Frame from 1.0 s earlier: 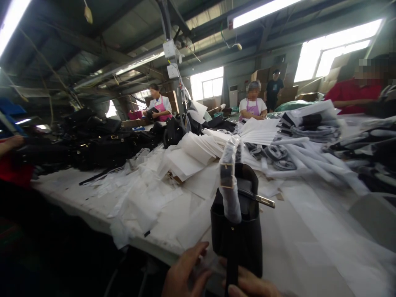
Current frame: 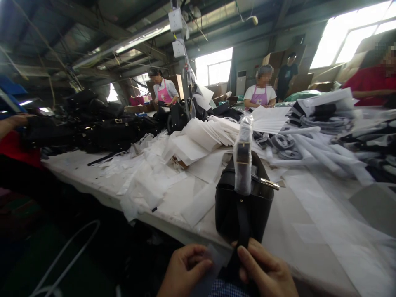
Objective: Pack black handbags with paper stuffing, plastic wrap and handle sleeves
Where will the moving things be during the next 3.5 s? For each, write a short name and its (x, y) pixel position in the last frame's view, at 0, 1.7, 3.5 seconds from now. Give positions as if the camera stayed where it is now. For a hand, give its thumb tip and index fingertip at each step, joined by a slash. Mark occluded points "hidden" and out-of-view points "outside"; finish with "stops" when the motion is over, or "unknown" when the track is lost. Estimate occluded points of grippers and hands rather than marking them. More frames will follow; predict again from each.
black handbag: (243, 202) (241, 196) (236, 198)
translucent strap wrap: (212, 266) (231, 243) (225, 243)
left hand: (213, 262)/(210, 256) (233, 218)/(232, 217) (209, 237)/(215, 227)

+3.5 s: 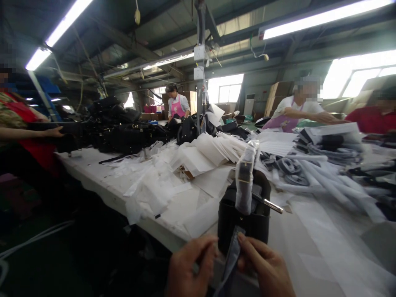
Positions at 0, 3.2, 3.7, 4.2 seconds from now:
translucent strap wrap: (230, 259) hidden hidden (233, 251)
right hand: (237, 235)/(237, 257) outside outside (245, 253)/(240, 268)

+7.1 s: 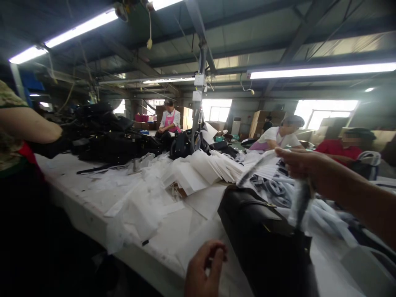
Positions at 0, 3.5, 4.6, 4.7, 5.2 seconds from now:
left hand: (217, 240)/(218, 236) outside outside/(219, 294) outside/(219, 293) (247, 288)/(237, 263)
right hand: (276, 147)/(277, 159) (248, 276)/(241, 283) (243, 276)/(240, 291) (242, 277)/(240, 295) (257, 277)/(245, 290)

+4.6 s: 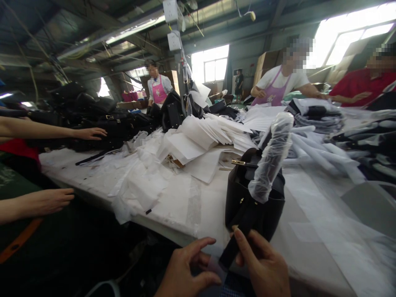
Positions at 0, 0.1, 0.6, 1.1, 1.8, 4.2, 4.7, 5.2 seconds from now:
translucent strap wrap: (215, 269) (217, 267) (232, 251) (237, 240) (237, 236) hidden hidden (239, 237)
left hand: (219, 284)/(216, 242) (219, 281)/(216, 241) (239, 239)/(231, 217) (244, 219)/(237, 206) (234, 231)/(237, 229) unknown
right hand: (234, 230)/(233, 240) (233, 231)/(233, 243) (249, 229)/(239, 238) (243, 226)/(242, 229) (239, 216)/(245, 238) outside outside (250, 238)/(246, 250)

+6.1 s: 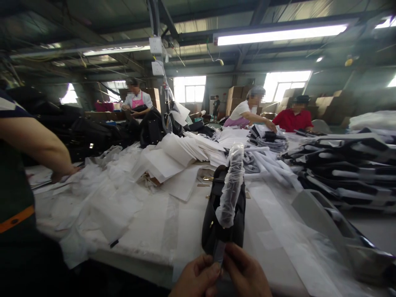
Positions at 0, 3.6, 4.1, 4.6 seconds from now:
black handbag: (224, 213) (220, 220) (223, 225) (224, 224)
translucent strap wrap: (218, 256) hidden (278, 229) (278, 229)
left hand: (218, 264)/(218, 272) (188, 242)/(187, 211) (230, 215)/(226, 221) (233, 218)/(225, 219)
right hand: (218, 252)/(214, 255) (255, 246)/(254, 209) (237, 237)/(233, 223) (238, 239)/(235, 224)

